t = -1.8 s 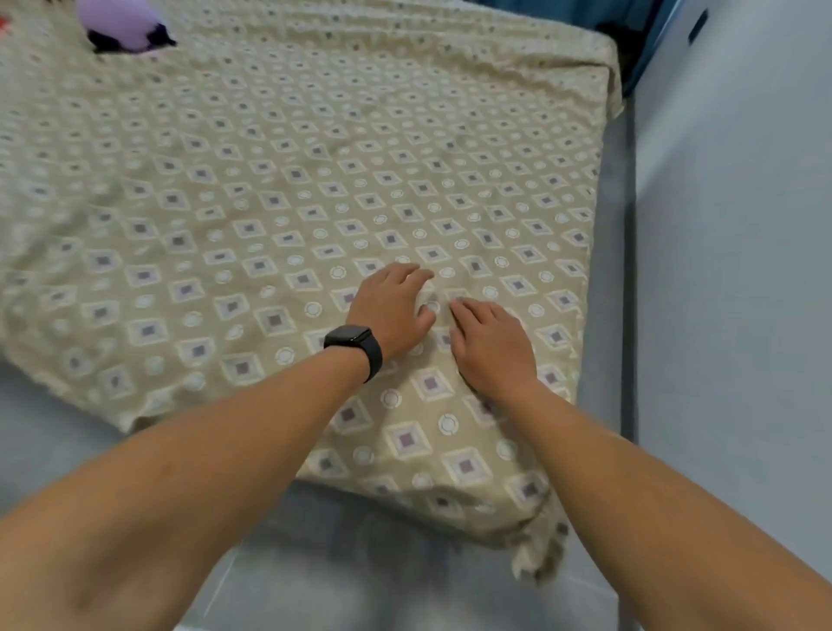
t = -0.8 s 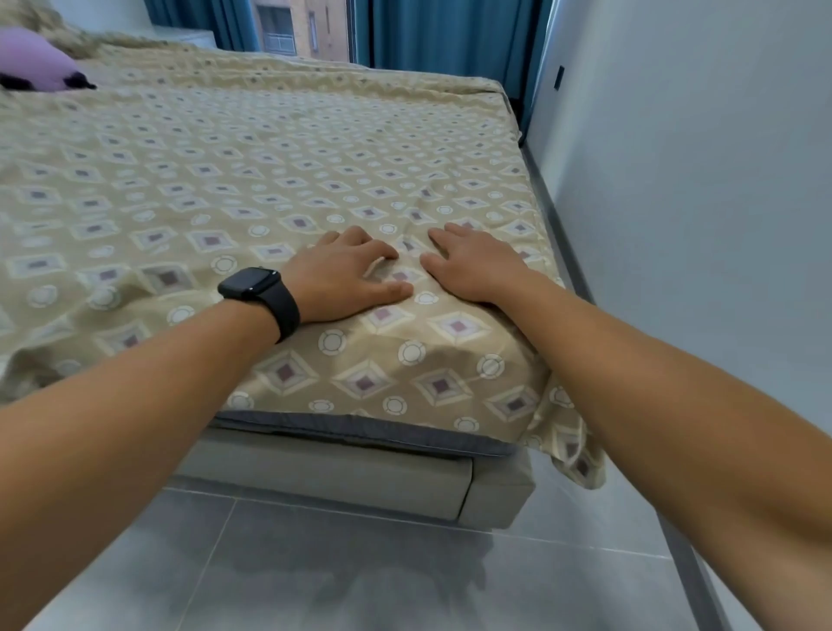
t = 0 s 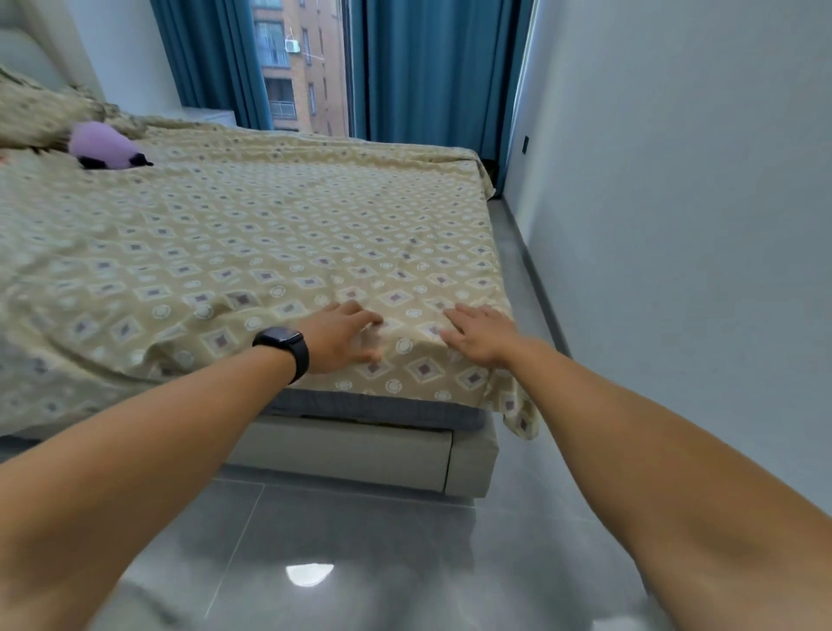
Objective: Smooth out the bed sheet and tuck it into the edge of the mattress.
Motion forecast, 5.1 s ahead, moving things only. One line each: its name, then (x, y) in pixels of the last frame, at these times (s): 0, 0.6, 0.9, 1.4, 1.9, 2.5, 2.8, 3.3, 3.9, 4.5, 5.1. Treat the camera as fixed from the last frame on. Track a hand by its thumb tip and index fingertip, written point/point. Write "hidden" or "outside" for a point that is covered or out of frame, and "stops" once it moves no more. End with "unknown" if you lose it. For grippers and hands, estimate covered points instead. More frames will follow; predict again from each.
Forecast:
beige diamond-patterned bed sheet: (266, 228) (256, 238) (257, 238) (260, 247) (255, 238) (248, 245) stops
left hand: (380, 350)/(381, 320) (323, 331)/(324, 322) (347, 315)/(346, 319) (366, 365)/(364, 342) (316, 325)/(324, 319) (315, 390)/(313, 354) (343, 366)/(350, 336) (362, 375)/(386, 346) (371, 322)/(363, 304) (396, 385)/(399, 330) (373, 367)/(377, 327)
right hand: (441, 329)/(448, 308) (468, 336)/(469, 340) (515, 313)/(504, 313) (435, 370)/(436, 341) (467, 290)/(460, 286) (436, 335)/(431, 331) (437, 390)/(433, 349) (462, 311)/(468, 316) (397, 350)/(401, 336) (440, 288)/(457, 318) (432, 363)/(433, 344)

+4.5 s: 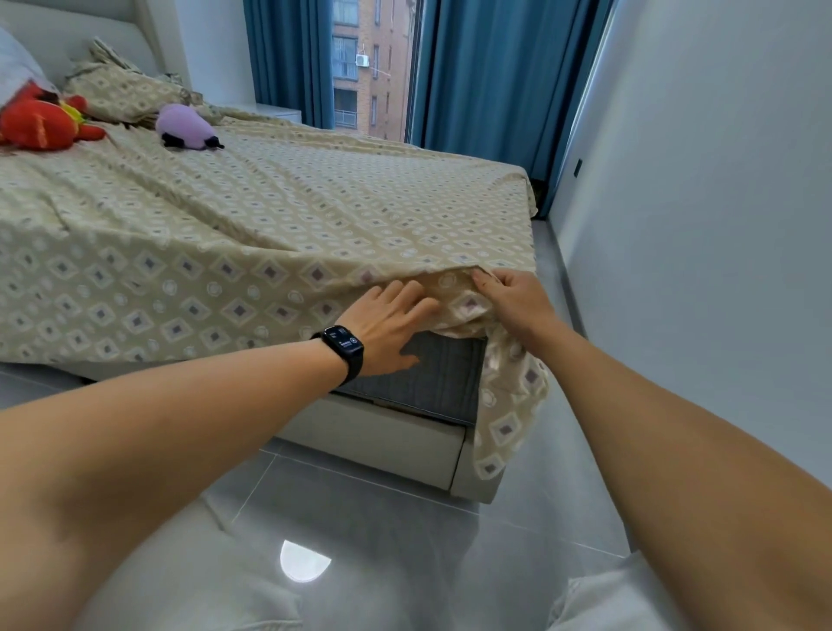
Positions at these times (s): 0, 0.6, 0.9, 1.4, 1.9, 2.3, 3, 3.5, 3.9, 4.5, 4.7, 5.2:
beige diamond-patterned bed sheet: (302, 219) (302, 221) (297, 221) (302, 219) (301, 218) (300, 217) (303, 226) (303, 229) (300, 233) (303, 238) (305, 234) (308, 227)
left hand: (417, 361)/(428, 308) (398, 342)/(407, 305) (398, 342)/(406, 306) (403, 312)/(405, 290) (386, 260)/(388, 264) (418, 312)/(423, 287) (413, 375)/(417, 378) (414, 405)/(408, 398) (386, 418)/(407, 414) (379, 333)/(381, 308) (376, 301)/(376, 305) (396, 317)/(391, 322)
right hand: (474, 271)/(485, 302) (456, 345)/(458, 328) (454, 315)/(454, 313) (461, 298)/(463, 309) (462, 286)/(466, 299) (463, 273)/(462, 284) (458, 390)/(471, 392) (448, 381)/(456, 390) (434, 393)/(444, 407) (479, 339)/(483, 323) (495, 316)/(499, 322) (521, 337)/(523, 344)

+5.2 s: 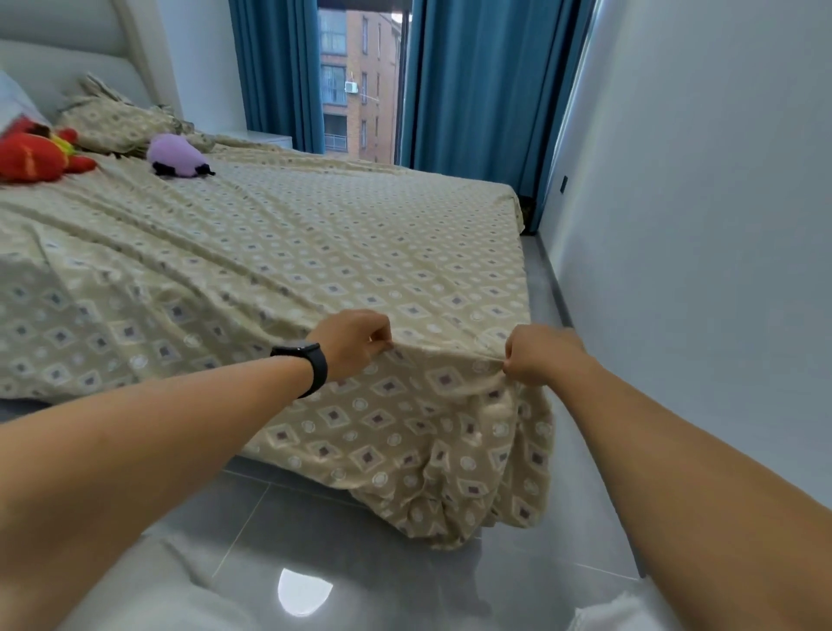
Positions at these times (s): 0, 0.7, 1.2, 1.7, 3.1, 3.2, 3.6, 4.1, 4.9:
beige diamond-patterned bed sheet: (296, 254) (289, 260) (282, 261) (284, 261) (294, 261) (295, 262) (295, 263) (290, 267) (310, 272)
left hand: (387, 340)/(382, 345) (203, 306)/(209, 303) (150, 327)/(149, 335) (229, 328)/(219, 288) (412, 336)/(409, 325) (400, 352)/(406, 319) (364, 338)/(362, 326) (355, 338)/(350, 334) (374, 279)/(375, 270)
right hand: (514, 356)/(516, 363) (293, 314)/(286, 306) (285, 306)/(292, 309) (332, 338)/(335, 317) (540, 339)/(553, 330) (510, 321)/(511, 304) (438, 345)/(447, 337) (438, 354)/(450, 353) (393, 295)/(389, 285)

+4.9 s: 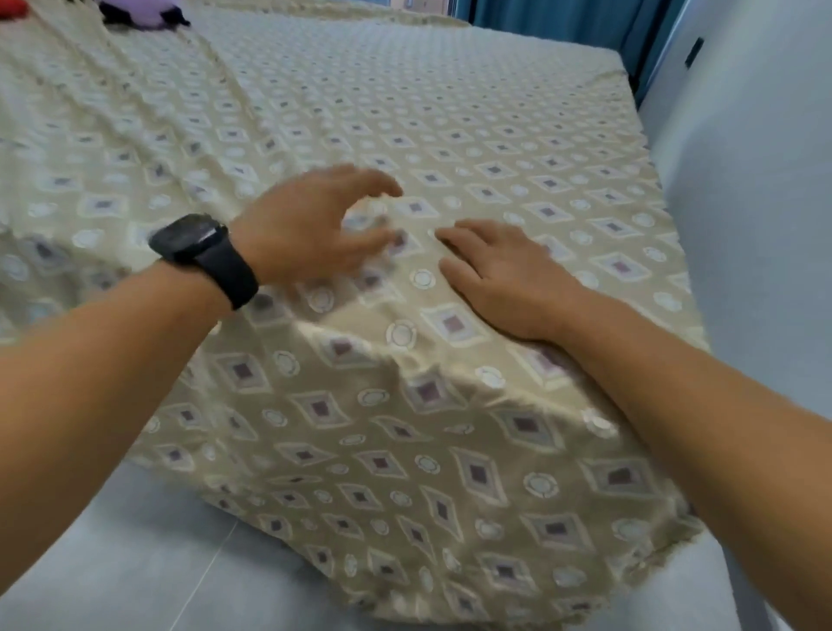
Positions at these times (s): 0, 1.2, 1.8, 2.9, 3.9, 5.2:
beige diamond-patterned bed sheet: (325, 182) (277, 123) (277, 123) (191, 146) (137, 171) (207, 174)

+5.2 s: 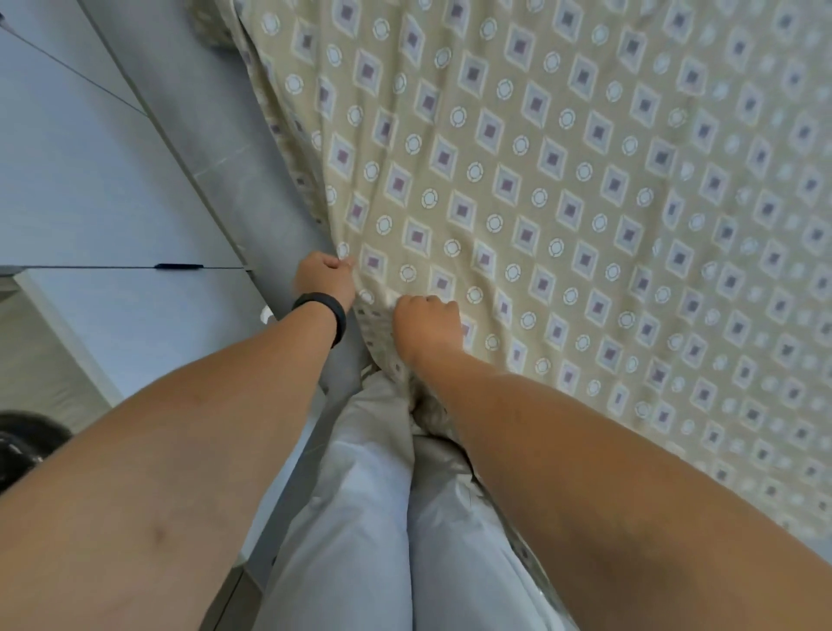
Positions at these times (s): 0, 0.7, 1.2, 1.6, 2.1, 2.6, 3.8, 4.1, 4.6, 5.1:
beige diamond-patterned bed sheet: (559, 195) (566, 254) (577, 289) (555, 305) (566, 298) (597, 286) (656, 120) (656, 120) (656, 120) outside
left hand: (348, 257)/(342, 269) (454, 386)/(451, 398) (450, 435)/(447, 433) (545, 547)/(528, 553) (543, 562)/(530, 570) outside (814, 552)/(729, 533) (436, 166)/(434, 213) outside outside
right hand: (416, 322)/(407, 315) (485, 453)/(495, 438) (512, 513)/(504, 499) (575, 614)/(596, 601) outside outside outside unknown

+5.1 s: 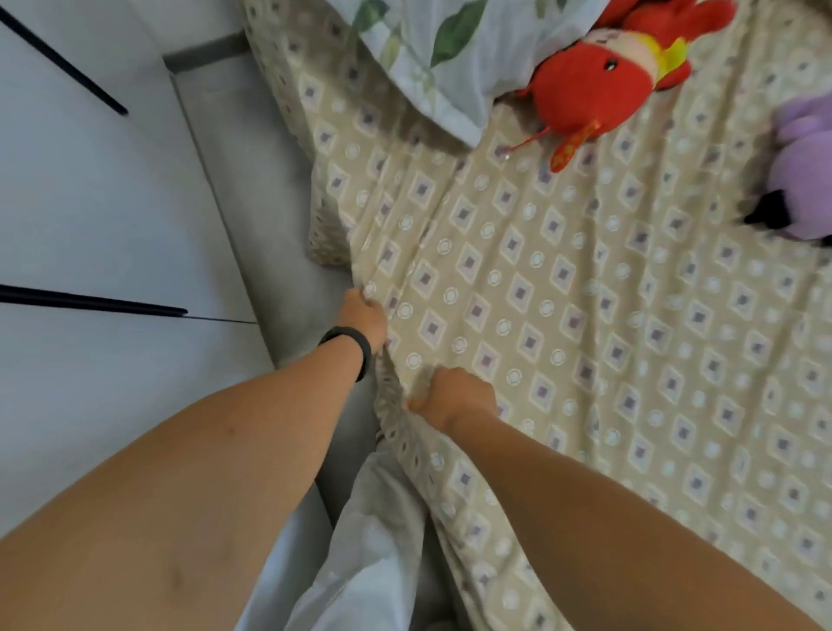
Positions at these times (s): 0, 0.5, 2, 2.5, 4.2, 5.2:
beige diamond-patterned bed sheet: (611, 325) (568, 335) (532, 210) (465, 217) (464, 153) outside
left hand: (368, 299)/(363, 292) (341, 287)/(336, 301) (369, 169)/(328, 92) (318, 101)/(310, 84) (286, 59)/(279, 72) (397, 232)/(396, 239)
right hand: (413, 394)/(435, 392) (388, 408)/(387, 410) (400, 208)/(417, 172) (356, 134)/(369, 148) (310, 132)/(328, 87) (557, 304)/(567, 249)

